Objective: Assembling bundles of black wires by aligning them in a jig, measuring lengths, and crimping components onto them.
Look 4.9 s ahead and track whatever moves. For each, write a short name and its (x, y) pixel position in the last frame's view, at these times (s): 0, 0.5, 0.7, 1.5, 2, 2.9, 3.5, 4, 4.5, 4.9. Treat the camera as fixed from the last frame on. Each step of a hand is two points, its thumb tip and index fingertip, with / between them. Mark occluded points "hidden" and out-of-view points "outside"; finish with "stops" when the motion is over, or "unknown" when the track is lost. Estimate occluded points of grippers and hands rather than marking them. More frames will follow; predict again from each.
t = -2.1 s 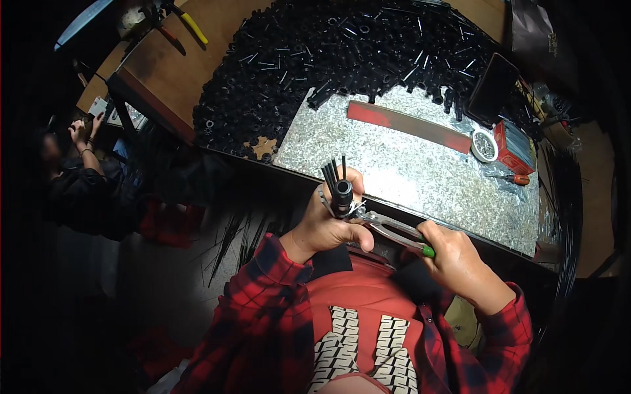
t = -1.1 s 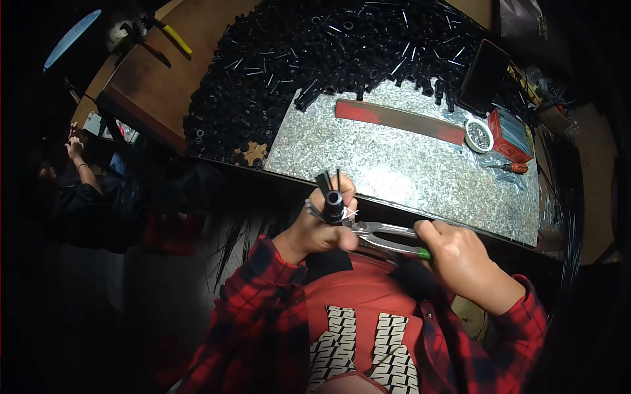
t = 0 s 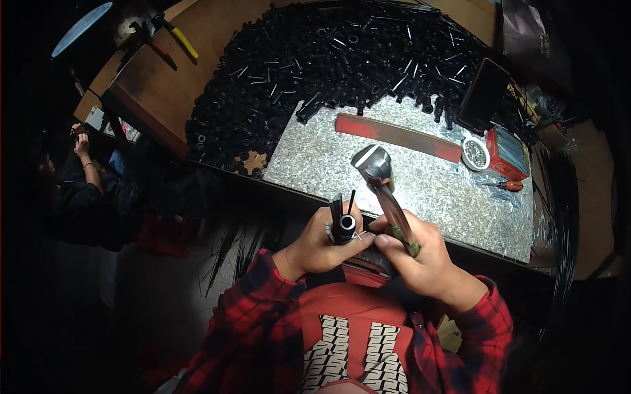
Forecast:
green-handled pincers: (391, 210) (380, 207) (373, 205) (403, 210) (402, 214) (381, 262) (392, 249) (396, 243) (408, 245) (393, 246)
bundle of black wire ribs: (342, 224) (349, 222) (348, 221) (306, 197) (317, 195) (315, 223) (328, 215) (328, 204) (353, 218) (341, 208)
left hand: (370, 238)/(354, 235) (367, 233)/(366, 222) (364, 232)/(357, 226) (346, 236)/(323, 212) (358, 232)/(330, 212) (334, 271)/(333, 228) (348, 260)/(358, 215) (344, 261)/(361, 218) (371, 260)/(372, 225) (370, 256)/(368, 223)
right hand: (381, 240)/(380, 224) (373, 238)/(373, 229) (369, 233)/(371, 224) (433, 210)/(443, 198) (431, 211)/(444, 203) (402, 289)/(417, 277) (419, 272)/(423, 265) (420, 270)/(427, 249) (429, 269)/(422, 227) (400, 269)/(401, 250)

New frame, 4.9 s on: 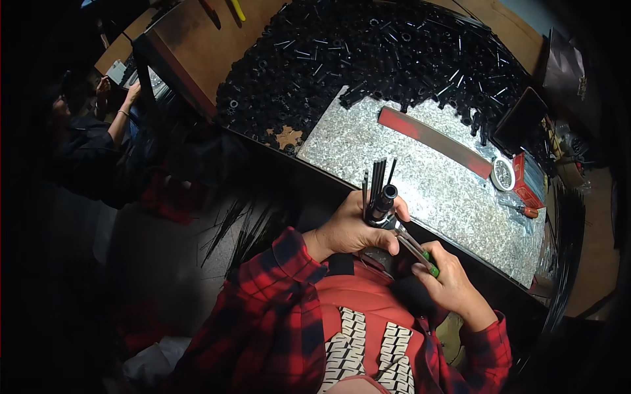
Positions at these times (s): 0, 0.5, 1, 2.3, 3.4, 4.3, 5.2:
green-handled pincers: (415, 248) (427, 235) (506, 160) (461, 191) (397, 220) (408, 230) (411, 239)
bundle of black wire ribs: (380, 201) (367, 193) (358, 200) (368, 211) (352, 208) (331, 197) (359, 201)
left hand: (401, 254)/(403, 221) (396, 237)/(396, 196) (392, 241)/(386, 192) (399, 253)/(395, 195) (380, 260)/(383, 192) (359, 242)/(372, 193) (389, 241)/(389, 207)
right hand: (418, 271)/(422, 253) (427, 253)/(441, 248) (513, 183)/(515, 181) (431, 208)/(428, 206) (373, 228)/(381, 223) (430, 256)/(427, 215) (437, 266)/(432, 217)

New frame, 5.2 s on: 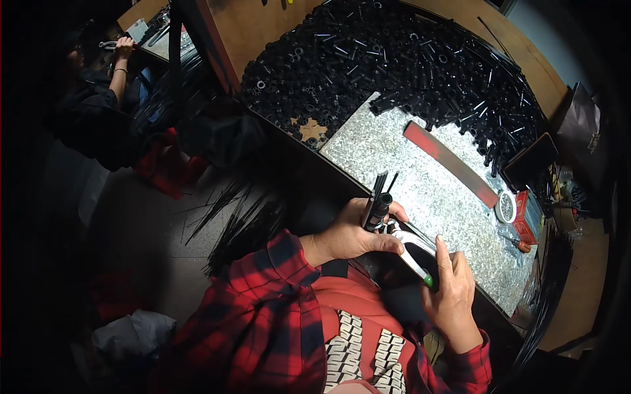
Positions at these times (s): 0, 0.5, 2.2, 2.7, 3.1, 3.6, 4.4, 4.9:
green-handled pincers: (418, 253) (424, 259) (452, 258) (451, 262) (439, 254) (473, 234) stops
bundle of black wire ribs: (378, 209) (382, 215) (363, 210) (360, 210) (356, 200) (301, 157) (487, 266) (427, 263)
left hand: (401, 252)/(404, 220) (405, 260)/(406, 230) (388, 257)/(380, 235) (390, 251)/(388, 228) (385, 245)/(382, 210) (246, 130)/(323, 138) (419, 266)/(413, 267) (494, 244)/(496, 178)
right hand: (435, 282)/(442, 236) (445, 272)/(449, 239) (437, 279)/(446, 236) (443, 283)/(442, 249) (423, 285)/(429, 242) (428, 265)/(445, 233) (439, 266)/(443, 264) (389, 283)/(395, 262)

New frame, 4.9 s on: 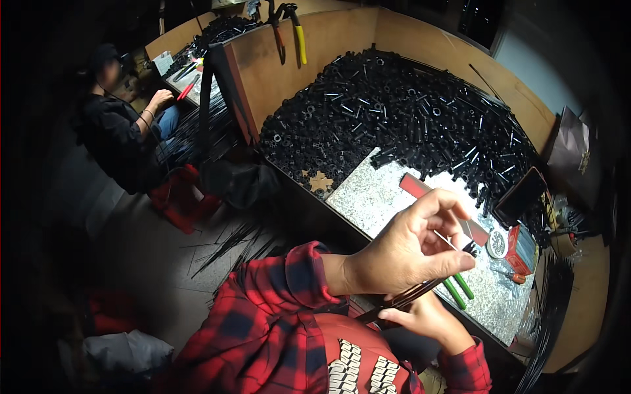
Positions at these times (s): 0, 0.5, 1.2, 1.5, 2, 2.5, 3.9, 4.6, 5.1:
bundle of black wire ribs: (414, 293) (428, 280) (427, 275) (438, 269) (434, 263) (433, 264) (435, 260) (430, 262) (427, 262)
black plastic notched cap: hidden hidden hidden hidden (438, 195) (456, 214) (445, 196) (445, 203) (452, 210)
left hand: (465, 268)/(466, 214) (472, 261)/(468, 249) (310, 171)/(307, 167) (303, 177)/(300, 174) (428, 201)/(441, 188) (443, 220)/(460, 206) (436, 205)/(451, 184) (439, 211)/(449, 191) (444, 223)/(457, 205)
right hand: (384, 315)/(389, 297) (441, 275)/(457, 271) (457, 253)/(459, 236) (464, 248)/(463, 230) (444, 250)/(441, 229) (444, 248)/(442, 226) (439, 244)/(442, 242) unknown

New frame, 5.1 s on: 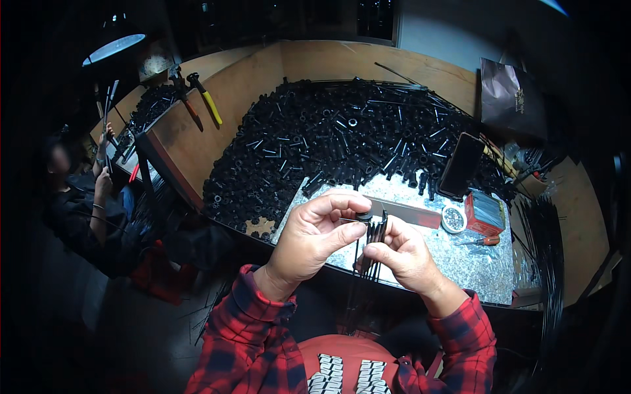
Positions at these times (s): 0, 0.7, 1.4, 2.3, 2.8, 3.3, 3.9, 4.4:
green-handled pincers: (399, 265) (399, 265) (399, 265) (399, 265) (399, 265) (399, 265) (400, 261) (403, 249)
bundle of black wire ribs: (367, 268) (356, 268) (355, 278) (351, 244) (336, 246) (322, 254) (320, 270) (316, 273)
black plastic notched cap: (363, 217) (359, 216) (360, 239) (342, 217) (331, 233) (322, 247) (320, 264) (316, 267)
left hand: (360, 230)/(366, 210) (349, 225)/(355, 210) (352, 247)/(367, 226) (349, 230)/(347, 208) (344, 248)/(344, 226) (334, 243)/(326, 239) (336, 265)/(328, 262) (338, 270)/(325, 267)
right hand: (368, 249)/(366, 233) (358, 241)/(353, 248) (364, 263)/(345, 264) (350, 245)/(362, 243) (339, 254)/(353, 248) (362, 277)/(373, 270) (411, 277)/(424, 267) (416, 270)/(425, 267)

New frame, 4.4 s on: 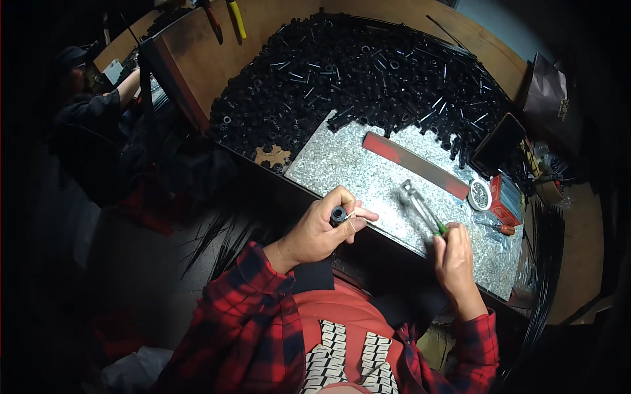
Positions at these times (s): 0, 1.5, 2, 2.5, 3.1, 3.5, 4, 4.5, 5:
green-handled pincers: (425, 212) (408, 232) (385, 275) (384, 285) (386, 272) (387, 262) (383, 261) (494, 218) (476, 182)
bundle of black wire ribs: (336, 220) (345, 220) (344, 235) (346, 243) (347, 235) (351, 237) (347, 234) (336, 233) (337, 243)
black plastic notched cap: (338, 214) (344, 215) (344, 231) (346, 240) (347, 231) (350, 233) (346, 231) (336, 231) (338, 241)
left hand: (363, 221)/(349, 215) (381, 232)/(363, 209) (361, 273)/(359, 240) (356, 289)/(362, 251) (368, 273)/(366, 242) (376, 272)/(373, 235) (374, 269)/(373, 227) (367, 262)/(360, 213) (367, 277)/(362, 222)
right hand: (435, 238)/(445, 237) (441, 242)/(444, 236) (399, 317)/(393, 303) (396, 313)/(393, 314) (398, 302)/(401, 275) (412, 291)/(397, 263) (387, 282)/(393, 270) (477, 221)/(474, 223) (482, 200)/(487, 198)

